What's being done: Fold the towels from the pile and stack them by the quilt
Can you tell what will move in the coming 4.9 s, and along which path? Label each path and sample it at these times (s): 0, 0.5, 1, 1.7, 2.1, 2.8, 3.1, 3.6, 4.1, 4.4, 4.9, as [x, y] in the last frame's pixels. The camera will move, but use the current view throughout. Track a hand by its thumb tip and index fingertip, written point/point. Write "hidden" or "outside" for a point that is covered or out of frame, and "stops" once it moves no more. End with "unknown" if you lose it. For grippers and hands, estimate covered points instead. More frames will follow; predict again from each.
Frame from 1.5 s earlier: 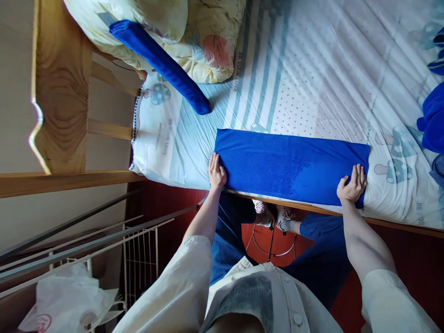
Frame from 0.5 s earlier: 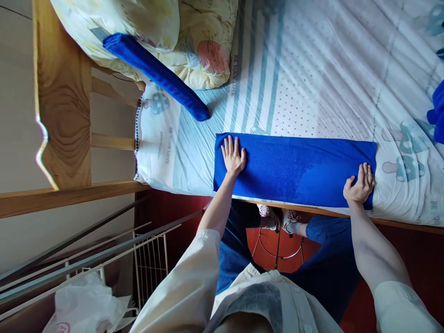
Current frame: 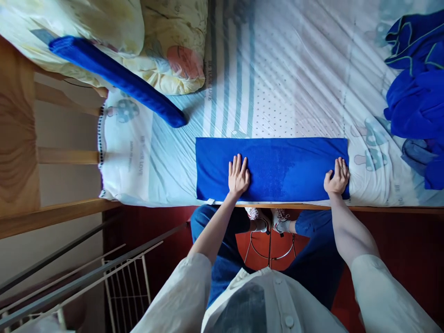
blue towel with white tag: [273, 169] [269, 171] [266, 170] [264, 171] [265, 171] [263, 171] [264, 172] [268, 168] stops
left hand: [245, 167]/[243, 154] [248, 172]/[246, 158] [248, 171]/[246, 157] [249, 172]/[246, 158] [249, 172]/[246, 158] [248, 172]/[245, 158] [248, 172]/[245, 158] [219, 181]/[215, 169] [241, 208]/[239, 192] [266, 211]/[269, 193] [281, 211]/[282, 201]
right hand: [330, 171]/[334, 159] [333, 171]/[336, 159] [252, 159]/[253, 145] [319, 148]/[323, 136] [339, 144]/[348, 133] [334, 179]/[337, 166] [335, 179]/[337, 166] [333, 178]/[337, 164] [301, 200]/[300, 190] [271, 216]/[271, 200] [275, 193]/[274, 190]

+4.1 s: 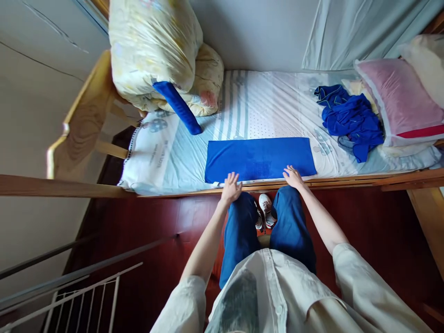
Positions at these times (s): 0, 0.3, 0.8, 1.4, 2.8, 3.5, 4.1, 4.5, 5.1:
blue towel with white tag: [260, 159] [260, 159] [260, 159] [260, 159] [259, 158] [260, 157] [269, 144] [275, 154] [283, 157]
left hand: [240, 182]/[238, 174] [259, 187]/[260, 175] [270, 188]/[270, 183] [265, 181]/[266, 179] [264, 179]/[265, 177] [259, 179]/[261, 183] [227, 142]/[224, 152] [215, 113]/[207, 127] [216, 101]/[208, 118]
right hand: [283, 172]/[282, 169] [263, 185]/[262, 177] [265, 170]/[264, 172] [258, 147]/[257, 145] [257, 133]/[257, 134] [258, 128]/[259, 131] [305, 106]/[306, 107] [338, 128]/[344, 118] [359, 145]/[365, 134]

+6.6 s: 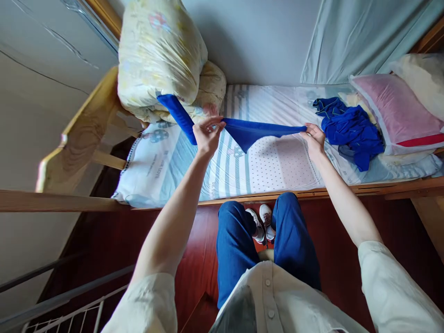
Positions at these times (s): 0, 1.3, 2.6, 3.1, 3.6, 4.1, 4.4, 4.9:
blue towel with white tag: [258, 131] [265, 165] [264, 166] [265, 168] [265, 169] [265, 169] [264, 167] [264, 166]
left hand: [226, 122]/[221, 119] [248, 186]/[243, 185] [242, 145]/[242, 141] [242, 146]/[244, 146] [242, 142]/[242, 145] [242, 142]/[243, 144] [246, 143]/[245, 141] [256, 158]/[251, 148]
right hand: [297, 130]/[301, 124] [287, 185]/[291, 182] [288, 177]/[291, 183] [284, 146]/[283, 145] [279, 142]/[278, 143] [279, 138]/[280, 141] [277, 138]/[276, 137] [272, 150]/[273, 141]

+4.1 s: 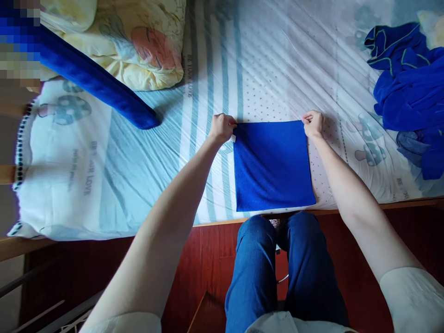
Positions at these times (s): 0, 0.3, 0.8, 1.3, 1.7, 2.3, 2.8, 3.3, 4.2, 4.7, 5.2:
left hand: [235, 121]/[236, 124] [241, 125]/[240, 119] [259, 154]/[251, 134] [260, 137]/[251, 123] [267, 188]/[267, 168] [243, 216]/[248, 199] [238, 208]/[234, 201] [240, 209]/[234, 193] [239, 195]/[241, 189] [235, 199]/[238, 195] [236, 200]/[239, 196]
right hand: [298, 115]/[299, 119] [296, 116]/[294, 113] [287, 137]/[289, 120] [279, 135]/[283, 120] [284, 175]/[282, 156] [303, 202]/[296, 191] [313, 194]/[315, 188] [310, 193]/[311, 188] [308, 191]/[307, 189] stops

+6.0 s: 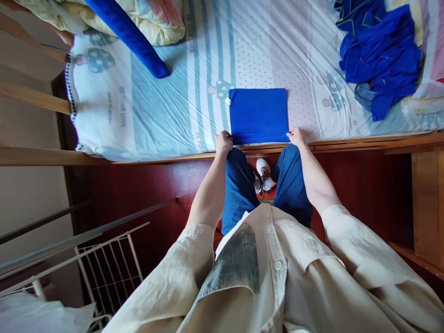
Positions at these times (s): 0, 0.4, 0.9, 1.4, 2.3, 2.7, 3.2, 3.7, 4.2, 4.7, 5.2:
left hand: [230, 140]/[230, 137] [229, 139]/[231, 137] [231, 139]/[229, 137] [229, 137]/[232, 136] [233, 142]/[238, 134] [232, 135]/[235, 130] [229, 132]/[231, 127] [234, 134]/[233, 130] [230, 130]/[232, 129] [229, 135]/[231, 131] [229, 136]/[232, 132]
right hand: [286, 134]/[286, 133] [286, 135]/[286, 134] [285, 134]/[287, 132] [286, 133]/[285, 131] [286, 138]/[279, 131] [285, 131]/[282, 128] [283, 125]/[284, 125] [283, 128]/[284, 129] [285, 126]/[284, 125] [285, 129]/[284, 128] [286, 130]/[285, 130]

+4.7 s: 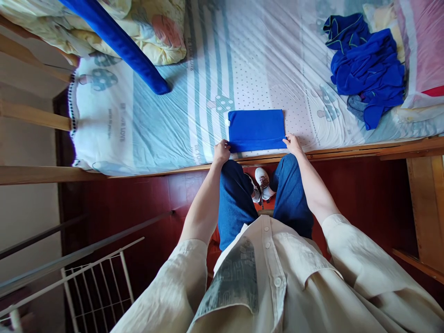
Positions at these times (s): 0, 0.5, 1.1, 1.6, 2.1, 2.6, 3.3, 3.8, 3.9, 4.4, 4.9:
left hand: [228, 146]/[230, 142] [228, 147]/[230, 143] [228, 148]/[230, 145] [229, 148]/[229, 143] [237, 152]/[237, 142] [231, 150]/[235, 141] [229, 144]/[232, 139] [226, 141]/[228, 138] [226, 141]/[228, 138] [235, 147]/[230, 140] [233, 148]/[233, 143]
right hand: [282, 138]/[281, 138] [283, 140]/[282, 140] [283, 141]/[283, 142] [285, 142]/[284, 140] [277, 147]/[279, 140] [284, 146]/[279, 136] [284, 140]/[281, 135] [282, 137]/[281, 136] [282, 138]/[281, 137] [276, 148]/[280, 138] [278, 146]/[279, 142]

